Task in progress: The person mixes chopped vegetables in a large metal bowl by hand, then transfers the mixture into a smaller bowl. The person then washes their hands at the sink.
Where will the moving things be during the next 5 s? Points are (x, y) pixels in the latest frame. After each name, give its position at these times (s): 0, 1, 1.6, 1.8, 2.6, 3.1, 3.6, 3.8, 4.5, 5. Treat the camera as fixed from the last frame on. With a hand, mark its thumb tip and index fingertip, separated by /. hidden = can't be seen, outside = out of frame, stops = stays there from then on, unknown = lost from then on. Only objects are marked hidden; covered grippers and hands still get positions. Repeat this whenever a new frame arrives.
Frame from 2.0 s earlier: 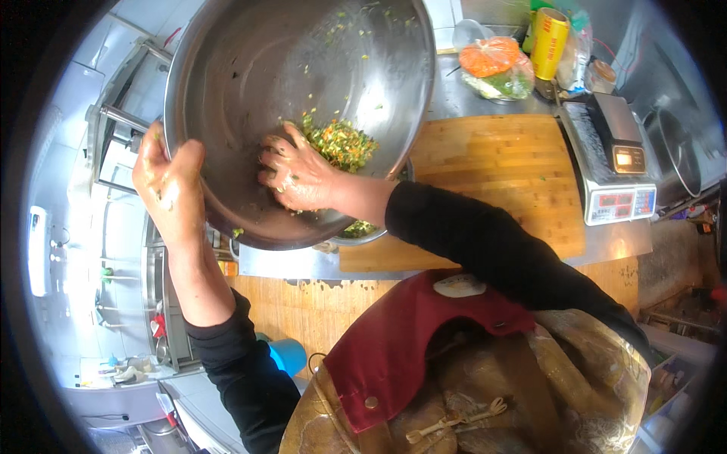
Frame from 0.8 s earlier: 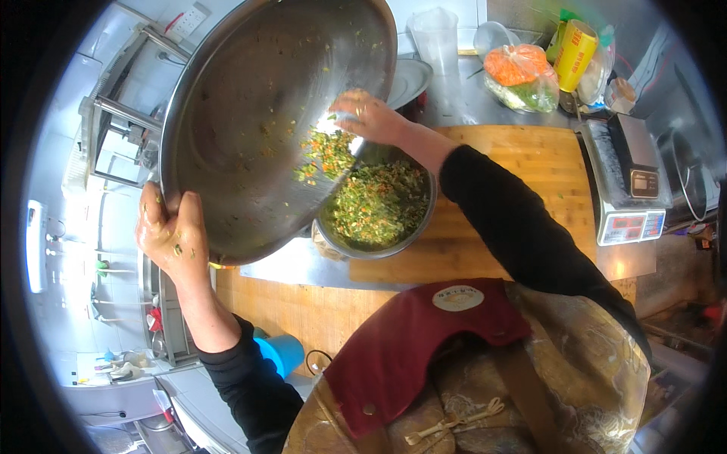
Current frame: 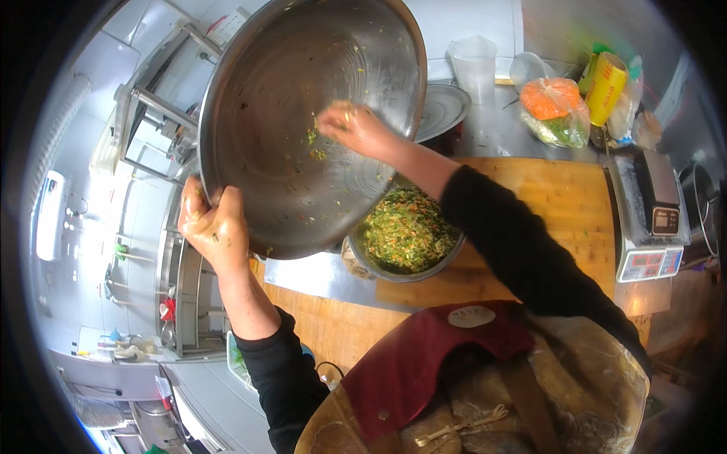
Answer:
large steel mixing basin: (312, 123) (309, 124) (307, 122) (319, 133) (338, 142) (341, 123) (338, 137) (310, 147) (223, 190) (212, 354)
left hand: (223, 192)/(215, 206) (213, 216)/(201, 236) (202, 207)/(195, 219) (212, 208)/(202, 218) (241, 201)/(229, 221) (243, 195)/(234, 210) (238, 214)/(228, 241) (219, 226)/(209, 248) (131, 316)/(122, 322) (189, 433)/(181, 437)
right hand: (328, 137)/(326, 133) (348, 169)/(337, 169) (255, 91)/(257, 82) (305, 209)/(304, 203) (365, 157)/(365, 159) (320, 179)/(315, 168) (359, 175)/(363, 173) (391, 211)/(396, 206) (405, 217)/(390, 197) (407, 217)/(389, 202)

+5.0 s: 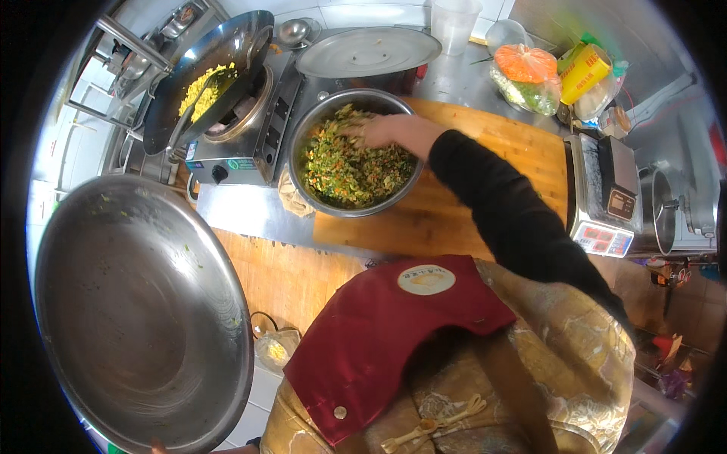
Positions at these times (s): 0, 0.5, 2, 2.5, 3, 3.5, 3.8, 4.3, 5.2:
large steel mixing basin: (143, 314) (181, 341) (199, 381) (175, 359) (122, 307) (96, 261) (92, 232) (98, 213) (99, 210)
left hand: (137, 419)/(132, 425) (160, 410)/(162, 411) (219, 427)/(221, 433) (197, 400)/(196, 407) (143, 361)/(145, 364) (103, 304)/(103, 307) (93, 265)/(94, 268) (100, 240)/(100, 244) (92, 239)/(92, 240)
right hand: (358, 153)/(339, 136) (361, 123)/(348, 116) (351, 125)/(360, 111) (203, 224)/(206, 231) (131, 208)/(135, 213) (119, 183)/(120, 187) (121, 175)/(122, 178) (109, 163)/(110, 166) (96, 180)/(92, 189)

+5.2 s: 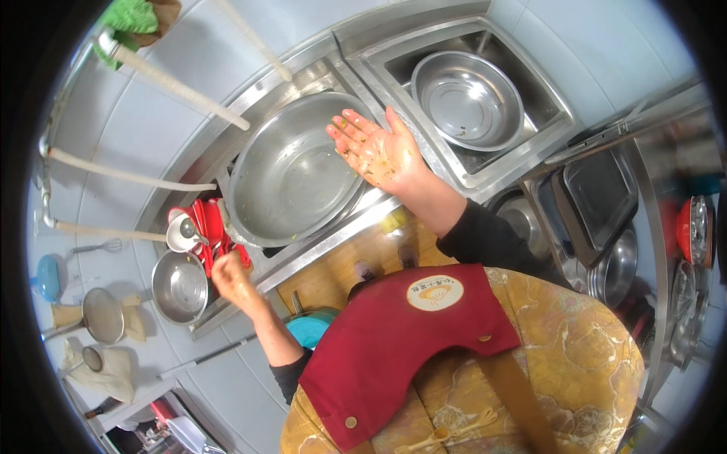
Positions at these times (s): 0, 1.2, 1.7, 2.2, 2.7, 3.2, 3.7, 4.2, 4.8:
left hand: (232, 256)/(232, 256) (431, 261)/(441, 254) outside outside outside outside (577, 453)/(582, 445) (579, 452)/(584, 445) outside
right hand: (388, 107)/(346, 113) (528, 316)/(482, 249) outside/(520, 431) outside outside outside outside outside outside

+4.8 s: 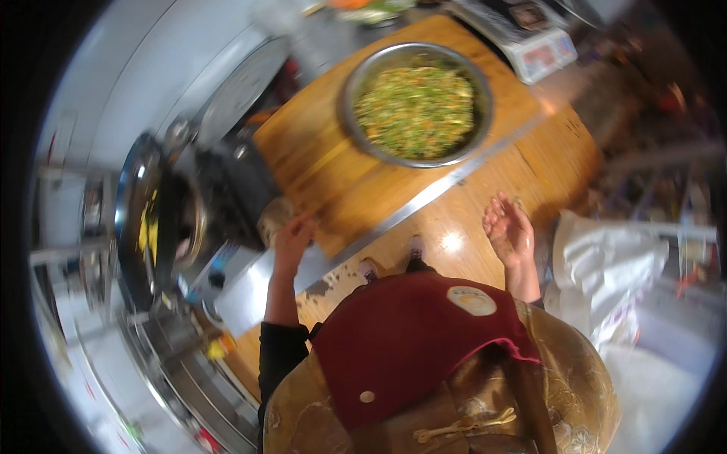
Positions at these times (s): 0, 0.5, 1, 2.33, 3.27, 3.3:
left hand: (310, 225)/(311, 217) (293, 345)/(291, 335) (285, 380)/(283, 373) (261, 440)/(264, 437) (219, 401)/(221, 399) (218, 397)/(220, 395)
right hand: (515, 204)/(501, 195) (369, 224)/(356, 223) (293, 298)/(288, 296) (196, 378)/(199, 380) (197, 366)/(196, 366) (200, 364)/(199, 364)

